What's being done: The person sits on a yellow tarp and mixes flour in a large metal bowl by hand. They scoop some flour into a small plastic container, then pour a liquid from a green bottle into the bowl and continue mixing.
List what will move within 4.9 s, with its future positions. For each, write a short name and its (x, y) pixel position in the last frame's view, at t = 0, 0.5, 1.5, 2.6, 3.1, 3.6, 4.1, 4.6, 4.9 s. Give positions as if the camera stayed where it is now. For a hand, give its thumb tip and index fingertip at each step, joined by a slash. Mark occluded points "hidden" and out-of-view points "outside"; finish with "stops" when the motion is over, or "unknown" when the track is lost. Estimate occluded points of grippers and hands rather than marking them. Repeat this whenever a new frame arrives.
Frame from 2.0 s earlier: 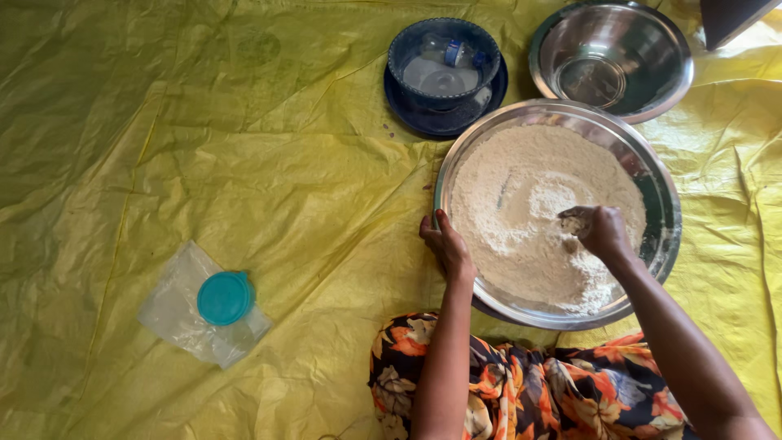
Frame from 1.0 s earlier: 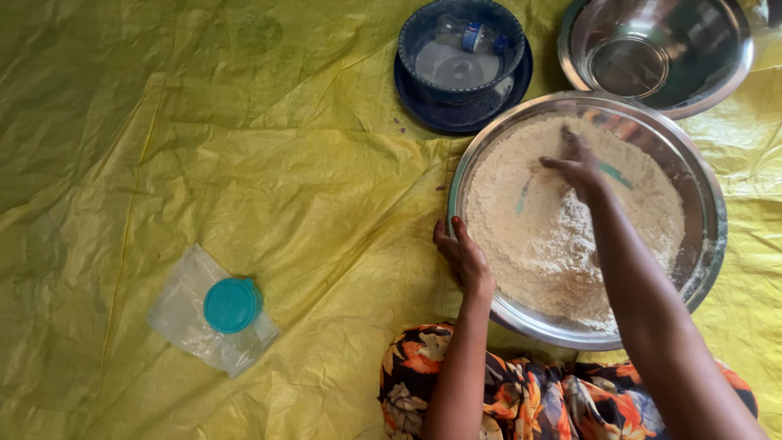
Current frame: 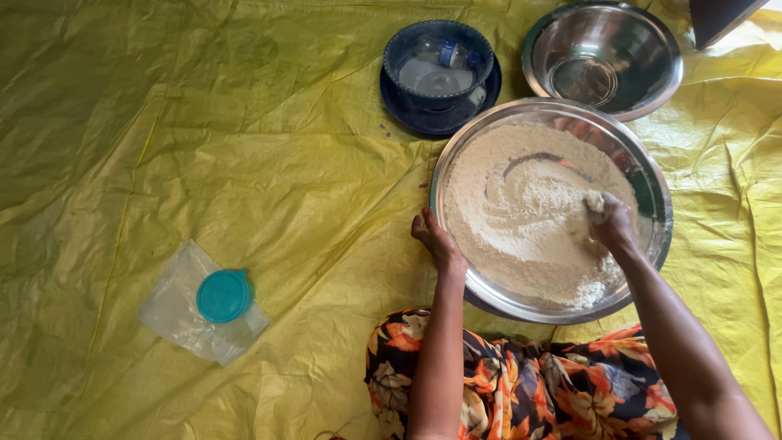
right hand: (586, 203)/(588, 197) (540, 176)/(538, 171) (549, 141)/(559, 127) (536, 205)/(535, 184) (524, 192)/(536, 198) (502, 202)/(505, 201) (458, 221)/(458, 212) (553, 215)/(551, 211) (586, 189)/(577, 210)

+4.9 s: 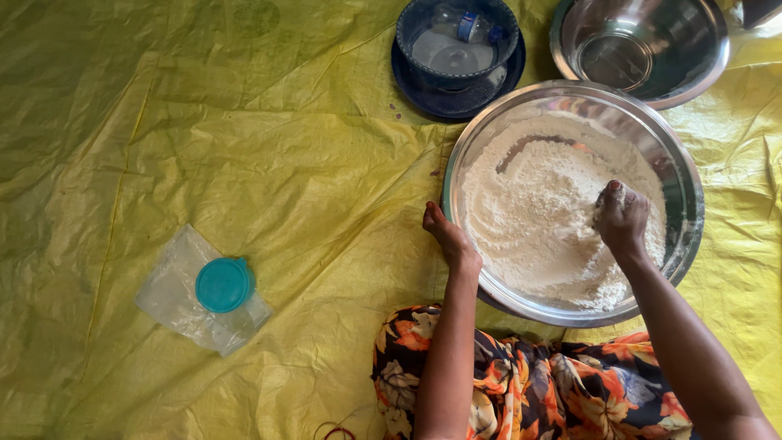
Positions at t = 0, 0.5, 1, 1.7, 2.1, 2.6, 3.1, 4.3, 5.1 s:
right hand: (611, 185)/(599, 205) (497, 253)/(485, 232) (551, 192)/(570, 169) (529, 219)/(547, 215) (496, 201)/(499, 190) (600, 202)/(600, 185) (585, 205)/(605, 198) (596, 189)/(599, 205) (559, 193)/(575, 182)

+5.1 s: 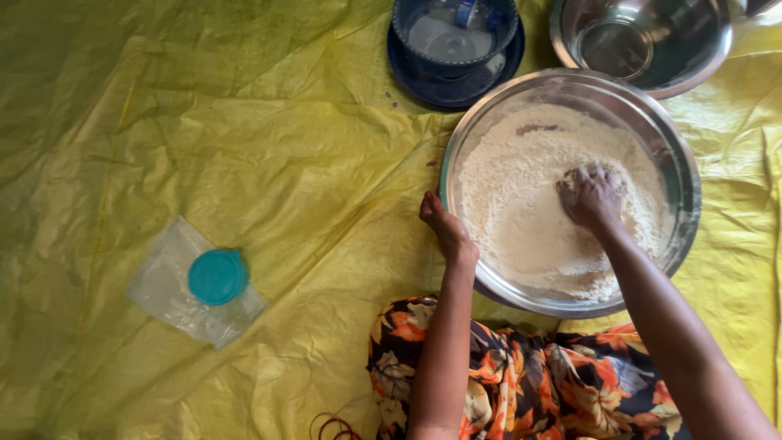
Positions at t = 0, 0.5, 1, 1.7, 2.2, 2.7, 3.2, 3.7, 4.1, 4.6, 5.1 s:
right hand: (557, 183)/(573, 172) (509, 224)/(513, 202) (548, 188)/(572, 187) (609, 191)/(617, 191) (507, 193)/(527, 164) (531, 182)/(537, 193) (589, 206)/(611, 206) (591, 186)/(599, 179) (506, 214)/(500, 197) (556, 176)/(558, 200) (553, 173)/(547, 182)

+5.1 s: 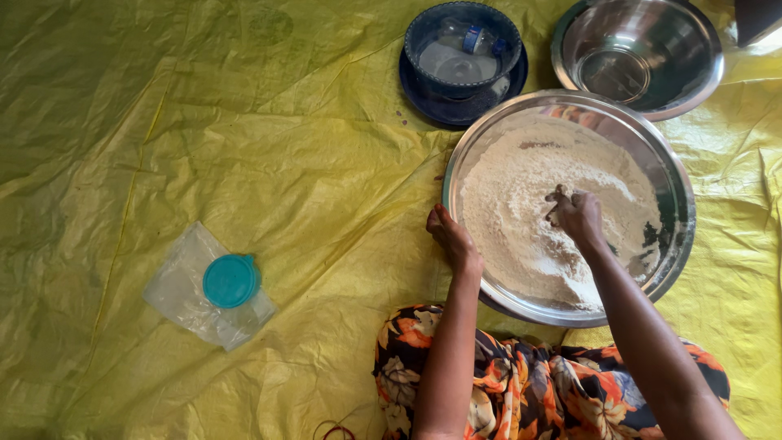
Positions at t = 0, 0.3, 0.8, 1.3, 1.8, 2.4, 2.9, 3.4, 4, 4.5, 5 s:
right hand: (558, 196)/(553, 204) (587, 200)/(587, 191) (561, 167)/(581, 152) (539, 235)/(535, 220) (557, 234)/(560, 228) (558, 243)/(570, 274) (540, 196)/(550, 188) (511, 232)/(508, 198) (531, 227)/(551, 223) (547, 287)/(531, 263) (519, 176)/(523, 153)

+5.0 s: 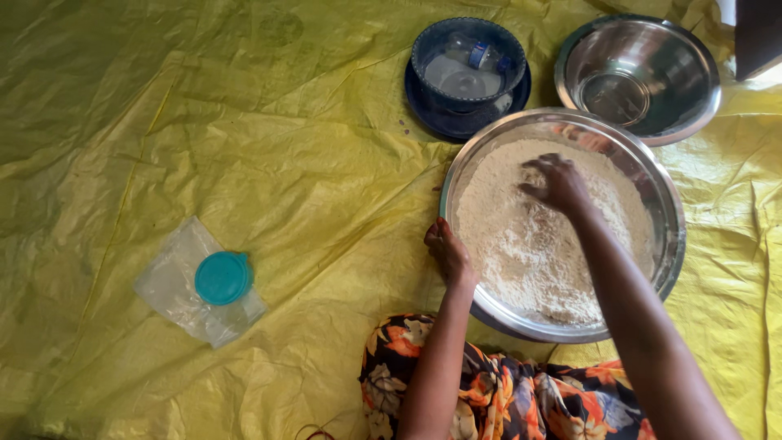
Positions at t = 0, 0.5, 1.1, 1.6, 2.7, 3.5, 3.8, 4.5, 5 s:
left hand: (439, 218)/(435, 227) (436, 221)/(439, 227) (439, 219)/(438, 225) (438, 216)/(438, 223) (437, 216)/(435, 223) (438, 217)/(435, 223) (437, 216)/(435, 224) (439, 216)/(433, 224) (366, 225)/(371, 218)
right hand: (520, 192)/(525, 169) (512, 286)/(498, 253) (560, 243)/(578, 211) (521, 197)/(532, 181) (567, 297)/(592, 242) (520, 193)/(552, 173) (492, 274)/(483, 249) (535, 260)/(550, 237) (523, 271)/(532, 231)

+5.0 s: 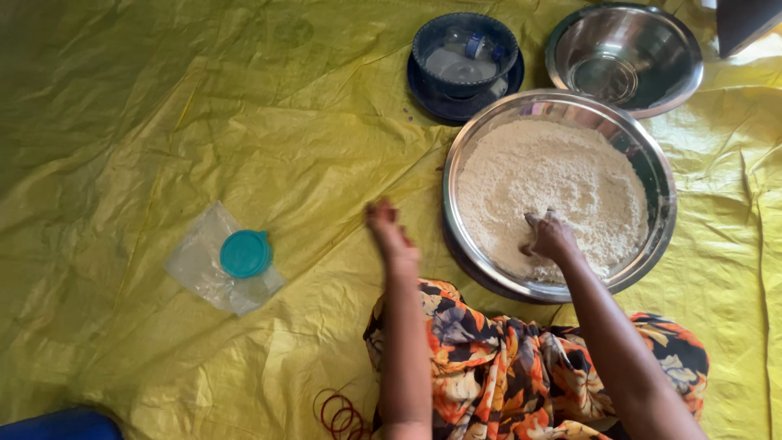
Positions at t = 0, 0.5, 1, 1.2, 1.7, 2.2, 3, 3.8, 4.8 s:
small plastic container with teal lid: (247, 254) (247, 254) (247, 254) (246, 259) (248, 256) (304, 215) (390, 212) (390, 213) (405, 226)
left hand: (373, 208)/(377, 204) (256, 279)/(255, 297) (251, 241)/(197, 261) (288, 242)/(231, 241) (277, 254)/(216, 248) (326, 226)/(281, 197) (409, 237)/(392, 190) (417, 226)/(402, 216) (421, 253)/(390, 217)
right hand: (520, 251)/(526, 215) (520, 259)/(522, 222) (521, 260)/(521, 223) (521, 260)/(521, 223) (526, 260)/(524, 227) (527, 259)/(527, 237) (525, 258)/(531, 243) (525, 257)/(524, 227) (544, 235)/(545, 225)

